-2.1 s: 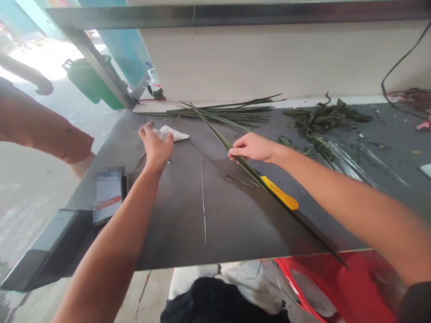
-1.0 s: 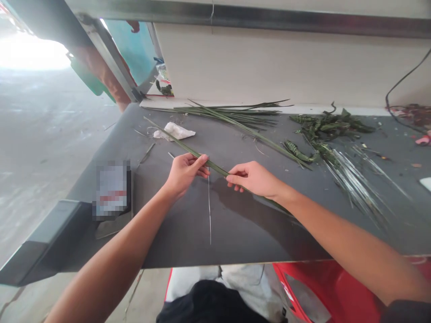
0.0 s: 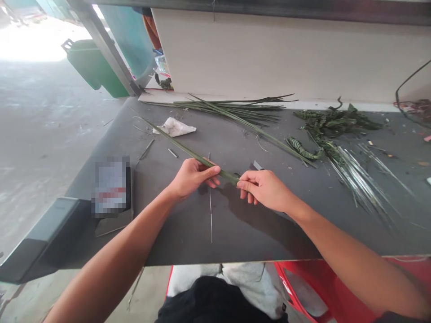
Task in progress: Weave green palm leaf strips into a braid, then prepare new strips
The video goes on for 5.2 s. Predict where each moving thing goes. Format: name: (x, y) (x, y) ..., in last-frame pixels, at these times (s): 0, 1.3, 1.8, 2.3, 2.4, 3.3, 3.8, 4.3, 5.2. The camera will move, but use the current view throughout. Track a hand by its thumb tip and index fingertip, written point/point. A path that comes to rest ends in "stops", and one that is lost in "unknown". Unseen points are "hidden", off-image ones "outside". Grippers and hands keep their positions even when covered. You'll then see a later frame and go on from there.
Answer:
long green palm leaf: (229, 178) (232, 185) stops
yellow utility knife: (259, 167) (259, 167) (275, 183) (299, 141) (321, 124) (254, 175) (254, 176) (261, 180) (271, 183)
left hand: (224, 169)/(218, 173) (221, 183)/(215, 188) (221, 200)/(222, 183) (223, 206)/(222, 180) (224, 208)/(222, 180) (222, 212)/(221, 180) (222, 215)/(222, 181) stops
right hand: (237, 184)/(239, 192) (246, 190)/(254, 196) (275, 188)/(277, 180) (311, 127)/(297, 125) (321, 124)/(287, 127) (238, 178)/(237, 170) (240, 180)/(237, 173) (245, 184)/(240, 178) (258, 190)/(251, 182)

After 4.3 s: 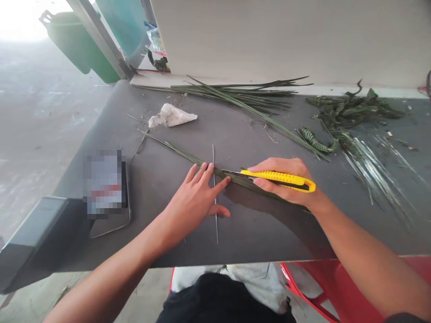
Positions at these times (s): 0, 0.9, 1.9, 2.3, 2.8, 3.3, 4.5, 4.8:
long green palm leaf: (234, 179) (236, 181) (237, 180) (236, 180) (236, 181) (237, 181) (230, 181) (214, 171)
yellow utility knife: (277, 179) (288, 183) (303, 189) (311, 193) (318, 196) (330, 198) (321, 188) (281, 176)
left hand: (226, 213)/(227, 178) (226, 212)/(228, 178) (226, 211)/(228, 178) (226, 211)/(228, 178) (226, 211)/(228, 178) (226, 211)/(228, 178) (220, 174)/(221, 180) (193, 164)/(198, 170)
right hand: (255, 182)/(249, 175) (269, 187)/(261, 179) (282, 193)/(276, 185) (288, 196)/(283, 187) (296, 199)/(290, 191) (306, 201)/(300, 193) (293, 189)/(287, 183) (263, 180)/(257, 173)

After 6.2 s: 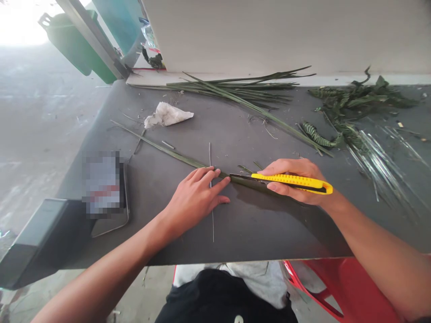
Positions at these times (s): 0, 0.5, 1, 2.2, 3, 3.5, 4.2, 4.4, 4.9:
long green palm leaf: (224, 176) (225, 177) (226, 177) (225, 170) (239, 182) (240, 184) stops
yellow utility knife: (288, 181) (293, 186) (301, 187) (378, 190) (303, 175) (266, 168) (265, 170) (257, 173) (222, 166)
left hand: (227, 199)/(229, 179) (228, 200)/(230, 179) (229, 199)/(230, 180) (204, 166)/(207, 170) (207, 195)/(205, 173) (221, 209)/(215, 182) (211, 203)/(205, 177) (204, 200)/(199, 176) (198, 204)/(191, 176)
right hand: (268, 187)/(262, 177) (272, 191)/(267, 180) (276, 191)/(271, 182) (350, 182)/(337, 173) (276, 171)/(272, 164) (245, 167)/(242, 162) (245, 169)/(242, 164) (234, 172)/(233, 168) (204, 170)/(204, 163)

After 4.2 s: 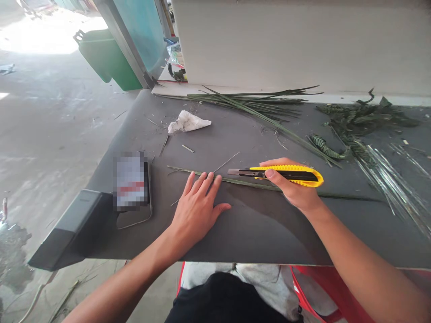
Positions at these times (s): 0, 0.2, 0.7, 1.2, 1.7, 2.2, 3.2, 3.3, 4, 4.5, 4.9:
yellow utility knife: (283, 174) (276, 176) (244, 168) (223, 166) (222, 167) (224, 167) (237, 170) (240, 172) (255, 174) (258, 176) (259, 173)
left hand: (228, 203)/(222, 178) (221, 200)/(217, 177) (214, 204)/(210, 177) (214, 205)/(210, 176) stops
right hand: (264, 172)/(260, 168) (255, 174)/(253, 171) (228, 171)/(226, 165) (209, 173)/(208, 165) (207, 174)/(205, 165) (210, 173)/(207, 168) (224, 179)/(219, 171) (228, 180)/(222, 172) (241, 182)/(236, 174) (245, 186)/(240, 176) (246, 183)/(241, 174)

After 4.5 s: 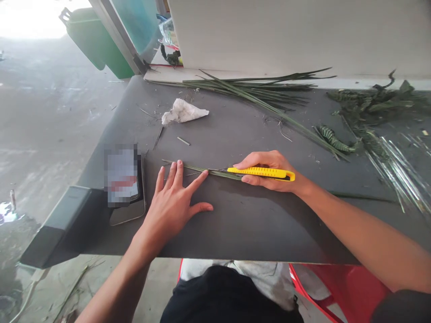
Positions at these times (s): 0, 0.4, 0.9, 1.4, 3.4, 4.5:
long green palm leaf: (253, 182) (254, 182) (253, 181) (255, 181) (260, 182) (270, 183)
yellow utility knife: (258, 172) (259, 168) (266, 170) (275, 172) (327, 180) (334, 177)
left hand: (209, 204)/(206, 171) (209, 203)/(207, 171) (209, 203)/(206, 171) (209, 203)/(206, 172) (207, 201)/(206, 171) (218, 192)/(221, 173)
right hand: (243, 182)/(238, 172) (244, 179)/(239, 169) (250, 181)/(245, 170) (259, 182)/(254, 172) (303, 189)/(299, 178) (325, 174)/(312, 165)

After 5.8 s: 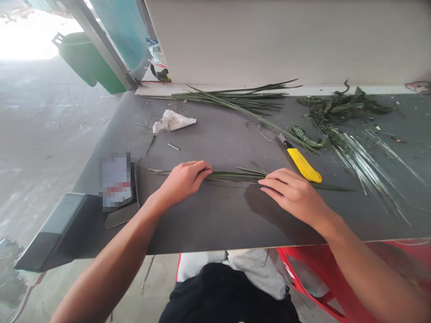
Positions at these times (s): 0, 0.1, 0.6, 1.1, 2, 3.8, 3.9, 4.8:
long green palm leaf: (246, 178) (245, 178) (246, 179) (250, 179) (198, 77) (189, 143) (190, 144) (209, 174)
left hand: (210, 170)/(211, 174) (211, 171)/(211, 174) (211, 172)/(211, 176) (205, 167)/(207, 167) (191, 146)/(193, 149) (204, 153)/(203, 160) (204, 153)/(203, 161) (214, 161)/(216, 174)
right hand: (266, 186)/(260, 186) (264, 184)/(256, 186) (268, 193)/(257, 197) (283, 225)/(273, 229) (317, 254)/(298, 258) unknown

